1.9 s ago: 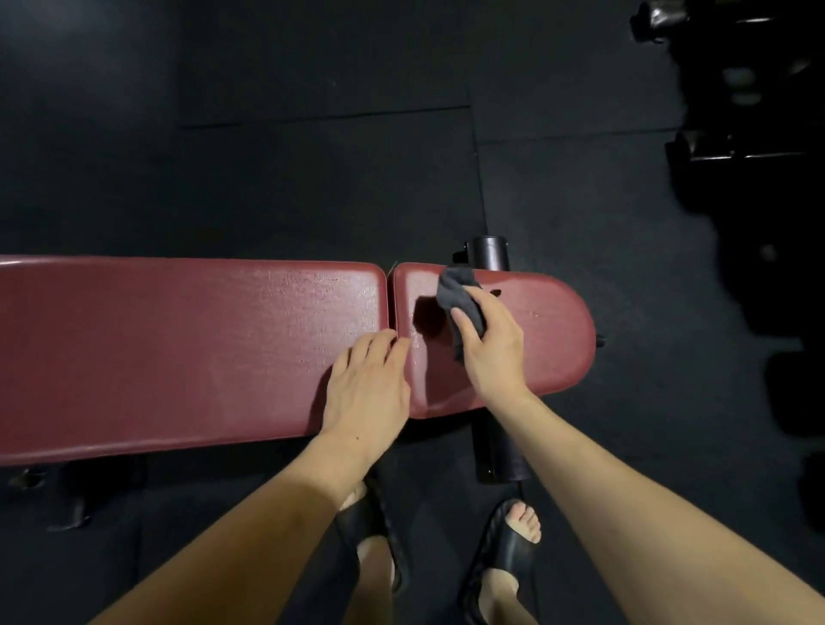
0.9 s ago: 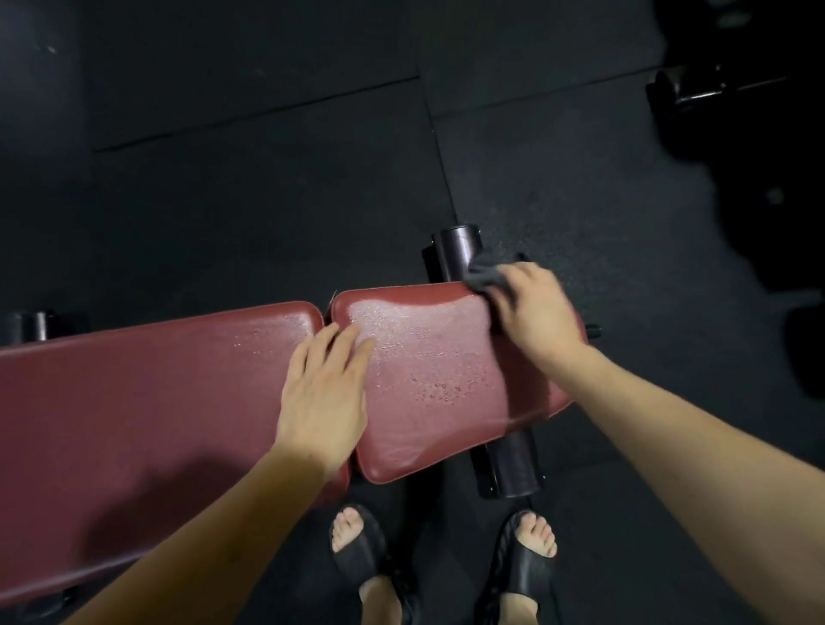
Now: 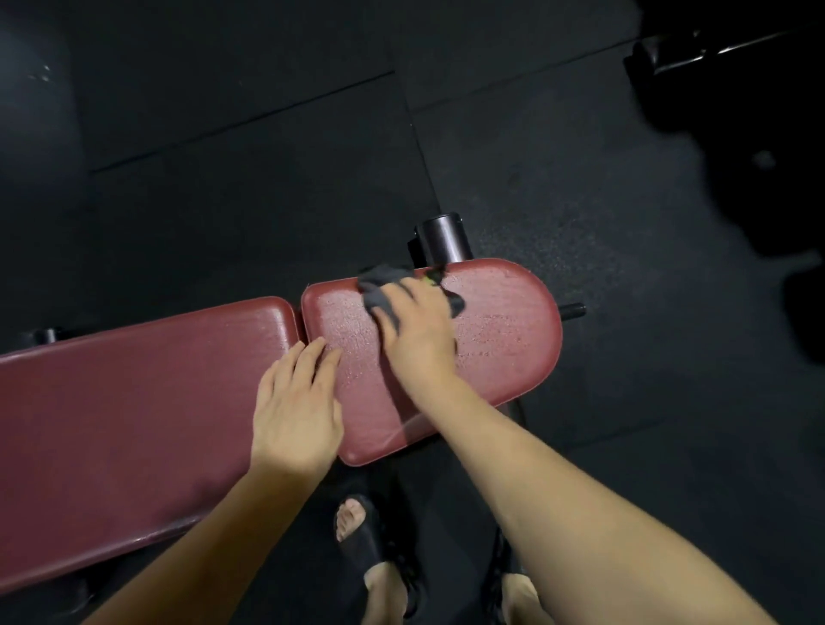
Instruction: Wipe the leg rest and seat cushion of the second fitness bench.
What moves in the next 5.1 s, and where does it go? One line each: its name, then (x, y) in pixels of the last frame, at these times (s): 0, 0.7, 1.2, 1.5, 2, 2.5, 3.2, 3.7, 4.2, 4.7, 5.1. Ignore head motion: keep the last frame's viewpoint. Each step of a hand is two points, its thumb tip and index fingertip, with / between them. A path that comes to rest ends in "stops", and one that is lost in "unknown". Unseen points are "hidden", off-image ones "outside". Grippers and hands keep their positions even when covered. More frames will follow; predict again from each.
dark gray and green cleaning cloth: (391, 291) (332, 298) (302, 308) (337, 422) (366, 409) (386, 414) (456, 375) (446, 312) (455, 282) (489, 283) (321, 375)
left hand: (327, 396)/(328, 351) (284, 410)/(285, 367) (271, 437)/(276, 386) (274, 454)/(279, 403) (320, 442)/(324, 398) (335, 445)/(342, 400) (391, 413)/(395, 371) (377, 400)/(381, 360) (350, 394)/(354, 354) (307, 401)/(312, 362) (279, 435)/(283, 393)
right hand: (382, 305)/(389, 296) (318, 320)/(326, 291) (302, 323)/(307, 308) (336, 454)/(333, 429) (352, 435)/(351, 409) (376, 436)/(381, 410) (451, 402)/(452, 366) (429, 328)/(441, 302) (445, 297)/(449, 280) (490, 295)/(497, 273) (327, 387)/(313, 366)

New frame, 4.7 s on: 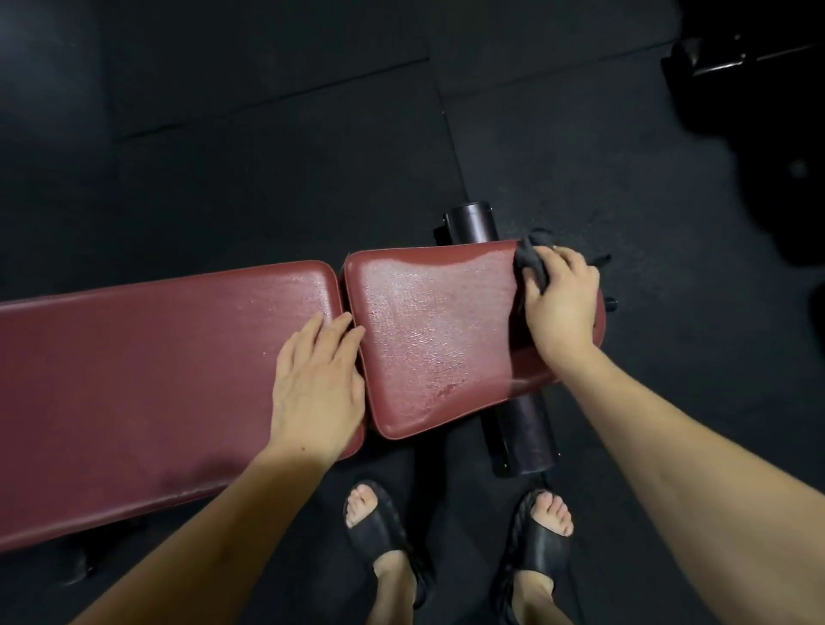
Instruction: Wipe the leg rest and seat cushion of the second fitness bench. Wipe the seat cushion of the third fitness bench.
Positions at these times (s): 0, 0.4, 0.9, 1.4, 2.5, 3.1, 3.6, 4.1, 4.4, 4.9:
dark gray and green cleaning cloth: (535, 260) (363, 340) (465, 363) (368, 290) (530, 266) (578, 306) (331, 430) hidden hidden hidden
left hand: (348, 365)/(353, 326) (318, 398)/(323, 356) (354, 422)/(359, 382) (344, 386)/(347, 348) (364, 384)/(365, 341) (377, 419)/(380, 373) (280, 480)/(288, 426) unknown
right hand: (536, 273)/(544, 250) (369, 353)/(356, 330) (477, 380)/(468, 352) (372, 304)/(370, 281) (523, 289)/(522, 268) (580, 328)/(584, 308) (339, 452)/(336, 419) unknown

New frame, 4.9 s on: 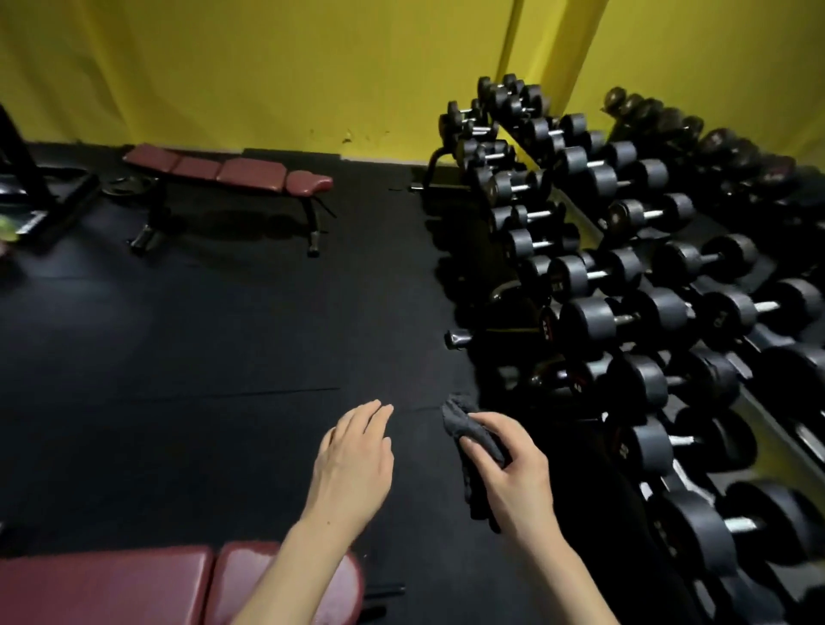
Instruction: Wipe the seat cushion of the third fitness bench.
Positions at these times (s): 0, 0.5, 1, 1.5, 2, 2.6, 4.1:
dark gray and green cleaning cloth: (473, 442) (480, 342) (410, 188) (336, 133) (261, 111) (212, 88) (133, 137)
left hand: (382, 437)/(384, 403) (409, 357)/(403, 334) (373, 194)/(369, 183) (306, 146)/(299, 139) (239, 129)/(230, 125) (189, 95)/(186, 92) (114, 146)/(118, 146)
right hand: (465, 445)/(466, 423) (474, 348)/(474, 329) (407, 193)/(407, 177) (334, 136)/(331, 129) (262, 115)/(258, 108) (213, 91)/(211, 86) (132, 138)/(135, 135)

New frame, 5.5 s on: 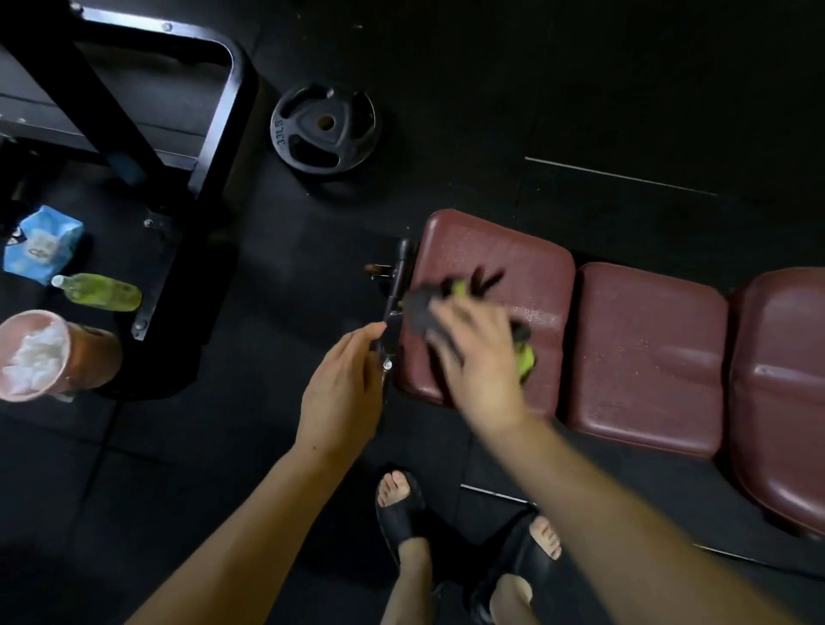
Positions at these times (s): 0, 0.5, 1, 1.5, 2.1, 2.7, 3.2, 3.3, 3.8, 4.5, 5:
dark gray and green cleaning cloth: (445, 313) (485, 297) (520, 263) (547, 239) (498, 224) (441, 251) (427, 297) (462, 305) (442, 353) (570, 384) (599, 280)
left hand: (367, 355)/(381, 326) (397, 327)/(407, 299) (447, 303)/(444, 273) (447, 307)/(443, 279) (428, 292)/(426, 257) (400, 307)/(409, 293) (403, 336)/(408, 310) (401, 343)/(408, 316) (367, 349)/(374, 317) (466, 365)/(477, 338) (548, 358)/(555, 328)
right hand: (438, 329)/(439, 296) (477, 314)/(479, 284) (518, 278)/(525, 250) (549, 243)/(562, 223) (492, 230)/(504, 212) (437, 265)/(442, 238) (422, 315)/(423, 285) (464, 325)/(464, 297) (445, 376)/(447, 344) (574, 408)/(582, 379) (604, 295)/(604, 273)

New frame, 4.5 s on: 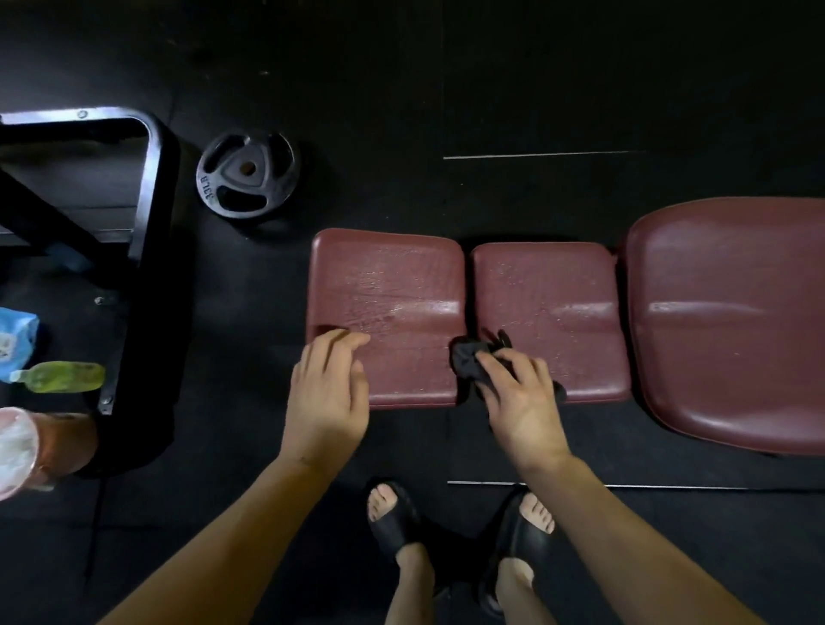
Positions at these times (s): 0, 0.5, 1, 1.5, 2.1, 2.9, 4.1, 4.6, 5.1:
dark gray and green cleaning cloth: (480, 361) (483, 260) (495, 259) (522, 246) (554, 250) (548, 267) (489, 275) (509, 301) (499, 321)
left hand: (353, 367)/(363, 340) (439, 343)/(447, 314) (435, 351)/(441, 325) (448, 338)/(454, 306) (463, 323)/(464, 286) (444, 319)/(451, 279) (444, 324)/(452, 279) (451, 321)/(451, 281) (452, 322)/(450, 282)
right hand: (488, 383)/(488, 354) (490, 273)/(487, 253) (499, 266)/(494, 251) (530, 252)/(527, 236) (564, 254)/(564, 237) (541, 277)/(549, 258) (483, 293)/(484, 271) (501, 315)/(507, 294) (500, 349)/(495, 314)

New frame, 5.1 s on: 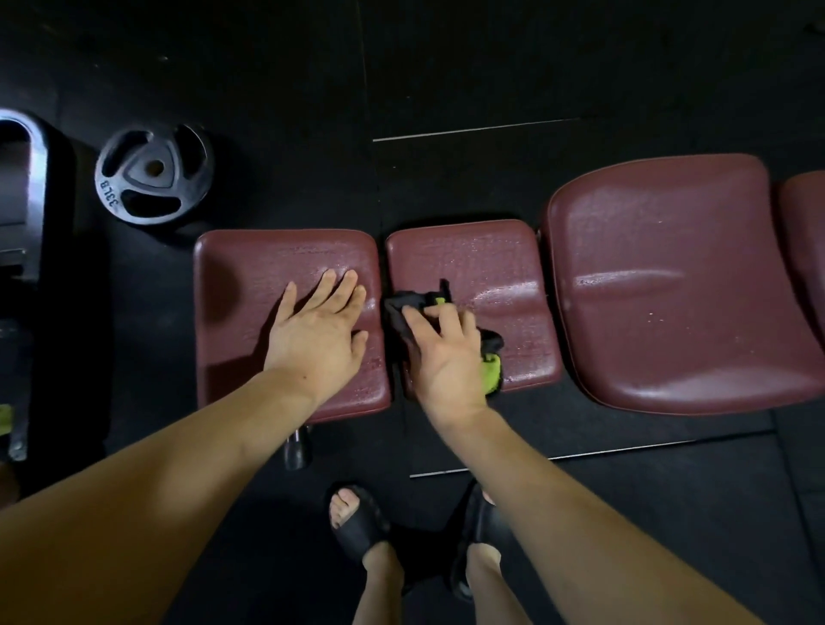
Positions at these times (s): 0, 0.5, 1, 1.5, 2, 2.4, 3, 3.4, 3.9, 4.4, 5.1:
dark gray and green cleaning cloth: (418, 316) (422, 340) (473, 341) (443, 386) (589, 327) (612, 189) (577, 196) (627, 169) (711, 154) (756, 151) (774, 176)
left hand: (363, 324)/(359, 279) (361, 324)/(357, 279) (360, 324)/(358, 279) (358, 327)/(357, 284) (461, 329)/(467, 281) (546, 262)/(535, 220) (532, 278)/(522, 227) (528, 278)/(521, 226) (573, 233)/(557, 195) (618, 239)/(590, 202) (606, 251)/(590, 205)
right hand: (422, 346)/(412, 309) (417, 368)/(412, 333) (467, 362)/(468, 335) (457, 412)/(442, 384) (589, 329)/(592, 309) (618, 200)/(621, 177) (582, 222)/(573, 190) (619, 184)/(632, 160) (707, 169)/(713, 155) (752, 166)/(755, 148) (766, 189)/(774, 177)

